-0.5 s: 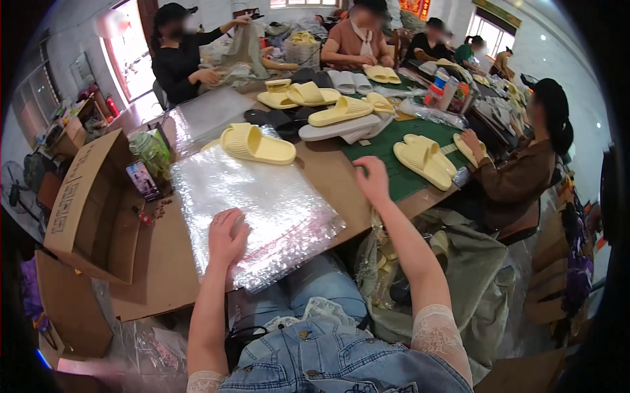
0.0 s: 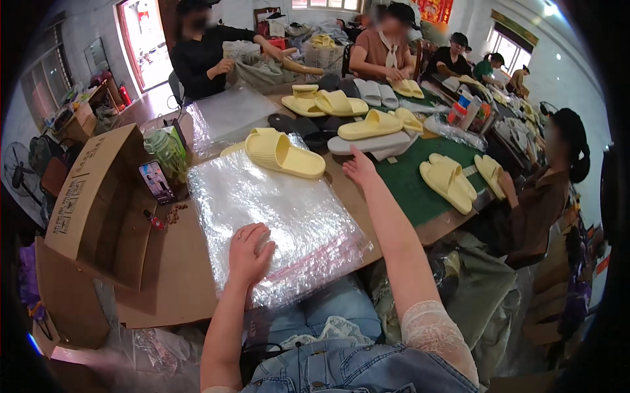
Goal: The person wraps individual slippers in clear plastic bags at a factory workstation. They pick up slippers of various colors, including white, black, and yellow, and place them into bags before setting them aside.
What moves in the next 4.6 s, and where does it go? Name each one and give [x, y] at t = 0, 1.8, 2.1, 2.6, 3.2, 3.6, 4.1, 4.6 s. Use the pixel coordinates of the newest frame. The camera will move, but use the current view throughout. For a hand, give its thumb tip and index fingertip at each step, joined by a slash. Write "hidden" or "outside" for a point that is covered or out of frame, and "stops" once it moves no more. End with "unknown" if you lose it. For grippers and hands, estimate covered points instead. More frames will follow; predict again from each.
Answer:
light gray slipper: [366, 144] [374, 213] [372, 210] [371, 209] [319, 230] [296, 245] [297, 247] [242, 240]
light gray slipper: [394, 149] [327, 246] [327, 273] [327, 273] [327, 273] [327, 273] [327, 273] [329, 255]
left hand: [270, 245]/[267, 231] [268, 241]/[265, 229] [266, 241]/[265, 230] [269, 241]/[265, 231] [268, 240]/[265, 229] [258, 236]/[253, 217] [280, 257]/[257, 214] [218, 230]/[214, 218]
right hand: [351, 145]/[350, 153] [332, 255]/[337, 243] [359, 220]/[366, 213] [383, 197]/[390, 196] [336, 213]/[340, 207] [313, 240]/[317, 232] [316, 242]/[311, 224] [345, 213]/[349, 208]

